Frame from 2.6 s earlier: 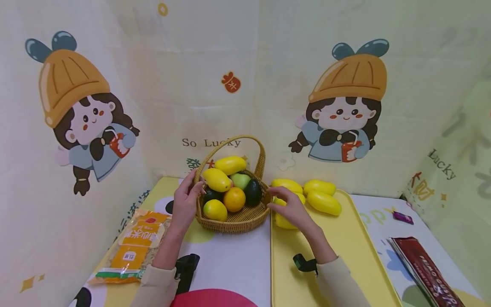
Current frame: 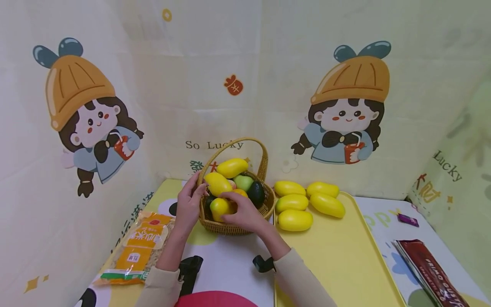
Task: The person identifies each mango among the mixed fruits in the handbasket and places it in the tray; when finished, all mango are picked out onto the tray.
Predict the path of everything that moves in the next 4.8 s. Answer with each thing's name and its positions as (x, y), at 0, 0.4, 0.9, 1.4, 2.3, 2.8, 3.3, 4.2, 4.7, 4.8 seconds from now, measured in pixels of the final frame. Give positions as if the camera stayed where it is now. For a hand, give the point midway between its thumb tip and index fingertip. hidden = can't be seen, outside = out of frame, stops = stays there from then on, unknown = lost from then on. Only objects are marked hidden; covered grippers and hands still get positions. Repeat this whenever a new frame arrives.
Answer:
yellow mango: (222, 209) (227, 206) (244, 201) (258, 198) (293, 202) (311, 206) (321, 212) (326, 217) (329, 222) (328, 222)
right hand: (217, 209) (225, 203) (241, 198) (253, 199) (289, 202) (308, 206) (322, 213) (328, 216) stops

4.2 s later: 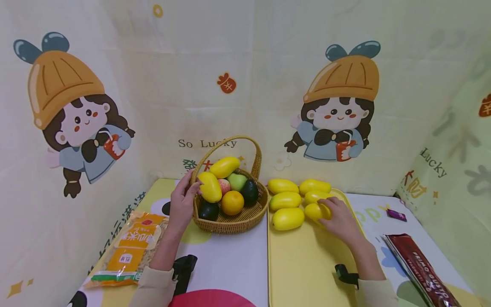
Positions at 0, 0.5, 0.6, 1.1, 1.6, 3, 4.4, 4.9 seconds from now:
right hand: (320, 213) (322, 215) (321, 215) (314, 210) (285, 201) (213, 193) (212, 189) (207, 188)

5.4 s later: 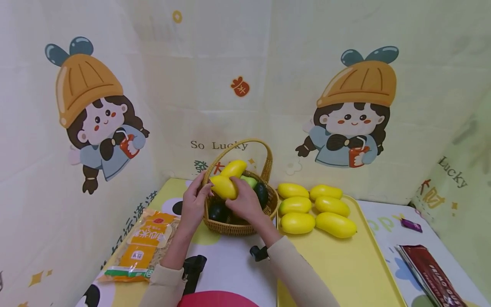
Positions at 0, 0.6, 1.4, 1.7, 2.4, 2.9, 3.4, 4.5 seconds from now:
yellow mango: (224, 188) (245, 190) (269, 203) (280, 210) (296, 234) (299, 243) (300, 244) (288, 243)
right hand: (228, 190) (249, 193) (275, 206) (284, 213) (300, 236) (306, 244) (305, 241) (261, 202)

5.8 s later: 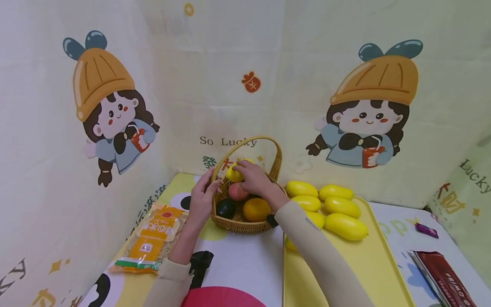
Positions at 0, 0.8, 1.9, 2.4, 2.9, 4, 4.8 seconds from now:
yellow mango: (239, 171) (242, 178) (250, 181) (256, 183) (264, 187) (298, 204) (337, 233)
right hand: (237, 176) (237, 179) (249, 183) (257, 184) (265, 188) (302, 206) (342, 234)

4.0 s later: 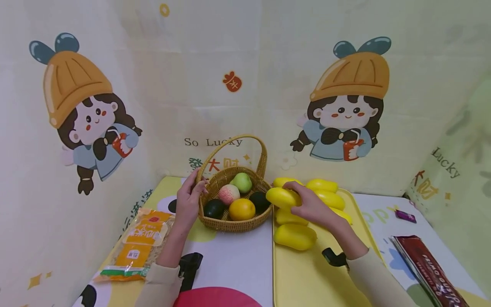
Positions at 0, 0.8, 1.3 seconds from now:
yellow mango: (283, 199) (321, 224) (333, 237)
right hand: (288, 201) (327, 226) (337, 239)

